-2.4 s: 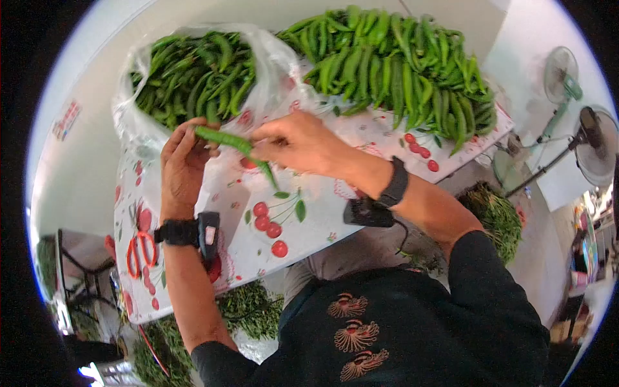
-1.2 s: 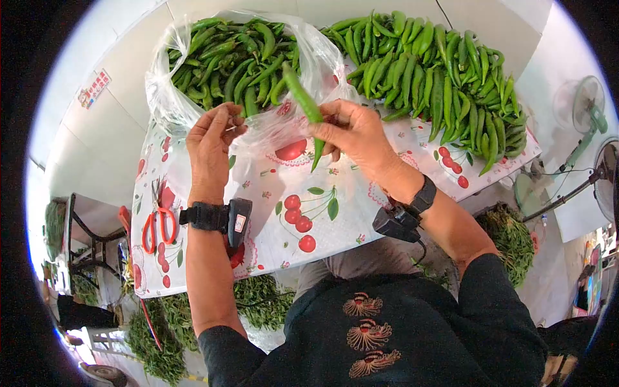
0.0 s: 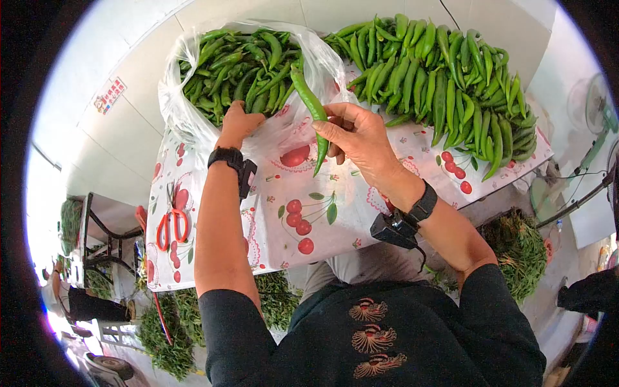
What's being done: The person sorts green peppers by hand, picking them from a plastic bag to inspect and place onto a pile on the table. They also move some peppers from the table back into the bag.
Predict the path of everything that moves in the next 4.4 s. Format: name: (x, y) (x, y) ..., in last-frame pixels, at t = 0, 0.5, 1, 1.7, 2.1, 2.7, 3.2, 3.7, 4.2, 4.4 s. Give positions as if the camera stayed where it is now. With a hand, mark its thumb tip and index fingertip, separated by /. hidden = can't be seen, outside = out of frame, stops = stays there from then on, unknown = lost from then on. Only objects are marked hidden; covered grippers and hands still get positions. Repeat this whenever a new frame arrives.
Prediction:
long slender green pepper: (317, 114) (317, 115) (317, 115) (315, 118) (319, 115) (336, 114) (489, 117) (498, 150) (495, 145) (495, 145)
small curved green pepper: hidden hidden (253, 103) (257, 118) (279, 129) (286, 123) (283, 115) (290, 117) (294, 115) (295, 112)
left hand: (262, 116)/(240, 103) (262, 123)/(251, 111) (247, 122)/(232, 104) (240, 121)/(241, 111) (262, 131)/(264, 125) (270, 136)/(268, 130) (267, 129)/(266, 123) (276, 133)/(274, 128) (282, 128)/(281, 125) (281, 129)/(280, 123)
right hand: (317, 125)/(318, 119) (316, 126)/(319, 119) (316, 126)/(319, 120) (315, 128)/(318, 121) (320, 125)/(321, 119) (335, 131)/(342, 101) (486, 130)/(493, 104) (502, 137)/(503, 129) (487, 130)/(495, 123) (488, 128)/(498, 120)

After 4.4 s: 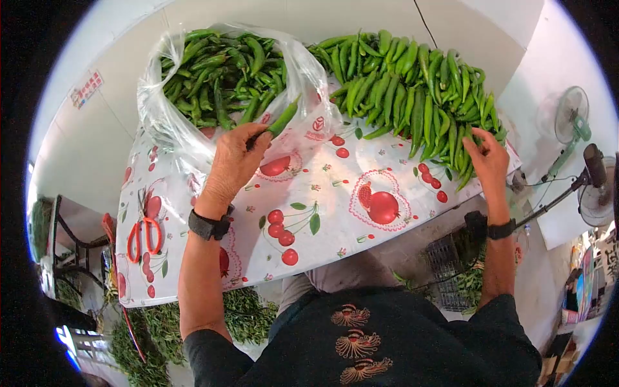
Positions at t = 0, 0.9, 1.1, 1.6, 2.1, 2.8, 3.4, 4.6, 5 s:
small curved green pepper: (280, 120) (291, 101) (315, 120) (310, 123) (307, 124) (304, 107) (292, 115) (274, 122) (275, 122)
large thick green pepper: (251, 115) (251, 115) (251, 115) (258, 119) (266, 143) (260, 127) (230, 123) (253, 144) (254, 142)
left hand: (266, 136)/(264, 130) (254, 127)/(256, 117) (221, 107)/(220, 105) (253, 142)/(246, 125) (262, 162)/(260, 134) (246, 144)/(240, 125) (167, 110)/(179, 100) (240, 126)/(248, 108) (241, 132)/(249, 114)
right hand: (465, 141)/(473, 134) (300, 86)/(290, 86) (320, 102)/(310, 103) (311, 111)/(304, 107) (306, 117)/(303, 119) (301, 127)/(303, 127) (295, 133)/(299, 141) (291, 142)/(283, 132) (291, 142)/(285, 136)

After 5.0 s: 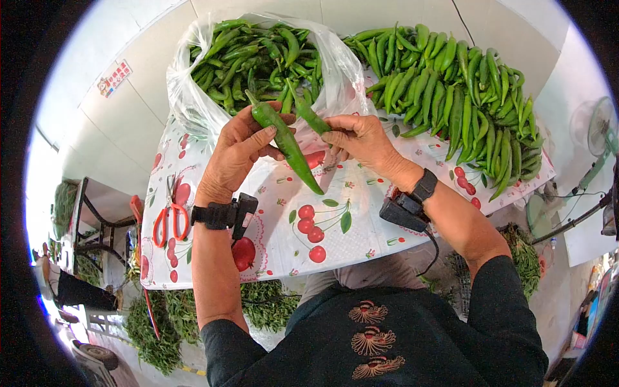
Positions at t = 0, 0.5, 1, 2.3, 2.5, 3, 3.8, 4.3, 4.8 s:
small curved green pepper: (309, 115) (292, 139) (311, 136) (515, 163) (514, 164) hidden hidden hidden hidden
large thick green pepper: (285, 141) (287, 176) (291, 174) (300, 171) (300, 173) (300, 163) (317, 160) (324, 158) (490, 144)
left hand: (274, 126)/(282, 107) (298, 139)/(298, 129) (298, 127)/(294, 127) (297, 134)/(297, 125) (298, 133)/(298, 125) (285, 119)/(294, 111) (283, 128)/(299, 108) (288, 131)/(301, 114) (293, 135)/(306, 122)
right hand: (326, 137)/(319, 130) (308, 169)/(307, 161) (312, 160)/(315, 131) (519, 165)/(521, 154) (517, 163)/(517, 154) (512, 162)/(508, 152) (345, 217)/(335, 216) (358, 211)/(345, 207) (497, 191)/(488, 180)

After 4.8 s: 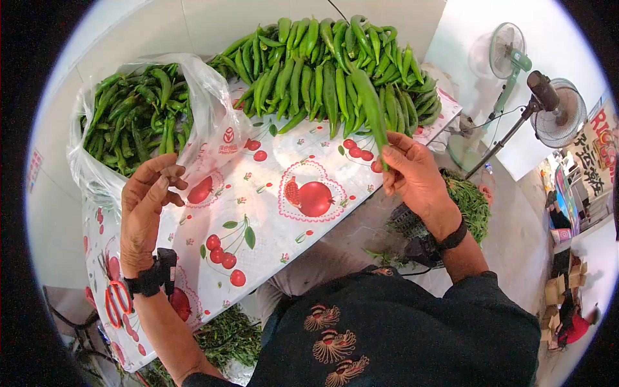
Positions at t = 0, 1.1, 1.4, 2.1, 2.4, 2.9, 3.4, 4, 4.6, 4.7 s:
large thick green pepper: (370, 104) (367, 96) (361, 94) stops
pair of green peppers: hidden hidden hidden hidden hidden hidden hidden (146, 129) (175, 152) (177, 153)
bunch of three green peppers: hidden hidden hidden hidden hidden hidden hidden (146, 115) (172, 140) (174, 142)
left hand: (163, 177)/(175, 158) (172, 181)/(182, 162) (172, 180)/(183, 164) (147, 168)/(150, 159) (164, 180)/(162, 170) (183, 126)/(166, 129) (184, 140)/(169, 128) (150, 138)/(142, 122) (175, 170)/(165, 147) (180, 173)/(169, 146)
right hand: (387, 146)/(376, 139) (376, 112)/(372, 116) (363, 113)/(364, 115) (243, 140)/(234, 136) (206, 191)/(191, 168) (216, 181)/(218, 171) (218, 179)/(217, 171) (215, 182)/(213, 178) (211, 194)/(216, 183) (210, 196)/(215, 184)

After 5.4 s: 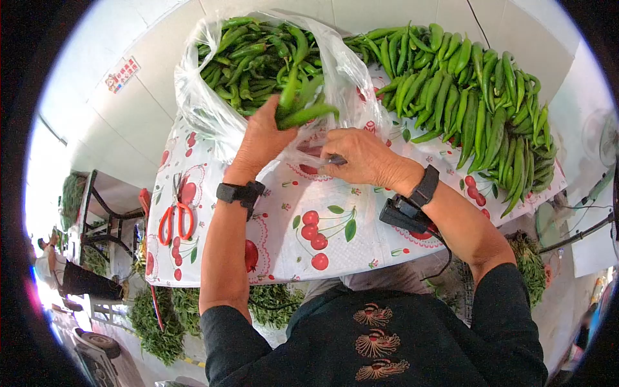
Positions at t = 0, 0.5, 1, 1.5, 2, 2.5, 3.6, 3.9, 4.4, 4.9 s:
pair of green peppers: (304, 101) (306, 102) (323, 136) (361, 103) (341, 108) (323, 104) (317, 132) (311, 129) (330, 118) (532, 146)
bunch of three green peppers: (296, 104) (290, 97) (301, 122) (294, 110) (312, 148) stops
left hand: (296, 126)/(285, 99) (290, 119)/(291, 106) (308, 141)/(308, 111) (293, 119)/(291, 102) (321, 122)/(313, 104) (269, 94)/(286, 95) (292, 104)/(306, 105) (291, 103)/(304, 106) (303, 106)/(316, 104) (315, 113)/(327, 115)
right hand: (325, 171)/(335, 163) (319, 145)/(333, 142) (325, 157)/(325, 131) (357, 95)/(350, 101) (338, 111)/(329, 114) (343, 116)/(341, 100) (337, 130)/(305, 108) (325, 132)/(322, 115) (329, 139)/(334, 98) (532, 143)/(539, 119)

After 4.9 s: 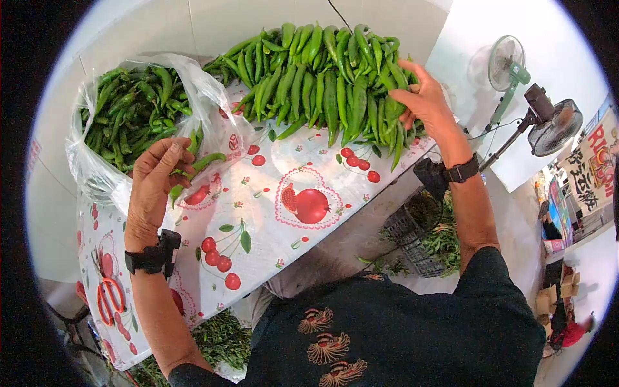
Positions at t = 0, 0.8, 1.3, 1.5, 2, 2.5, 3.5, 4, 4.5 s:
pair of green peppers: (397, 95) (387, 106) (353, 105) hidden hidden hidden hidden hidden hidden
bunch of three green peppers: (196, 160) (196, 160) (196, 160) (196, 160) (189, 172) (203, 153) (214, 130) (205, 140) (200, 142)
left hand: (176, 144)/(188, 143) (174, 148)/(185, 145) (152, 147)/(159, 146) (147, 149)/(151, 147) (157, 176)/(156, 173) (156, 163)/(161, 168) (177, 172)/(180, 157) (190, 173)/(190, 161) (187, 164)/(178, 168)
right hand: (393, 92)/(398, 69) (382, 97)/(386, 85) (357, 92)/(364, 81) (272, 117)/(271, 103) (195, 171)/(176, 164) (207, 171)/(205, 153) (195, 122)/(198, 118) (185, 136)/(183, 139) (182, 145)/(178, 143)

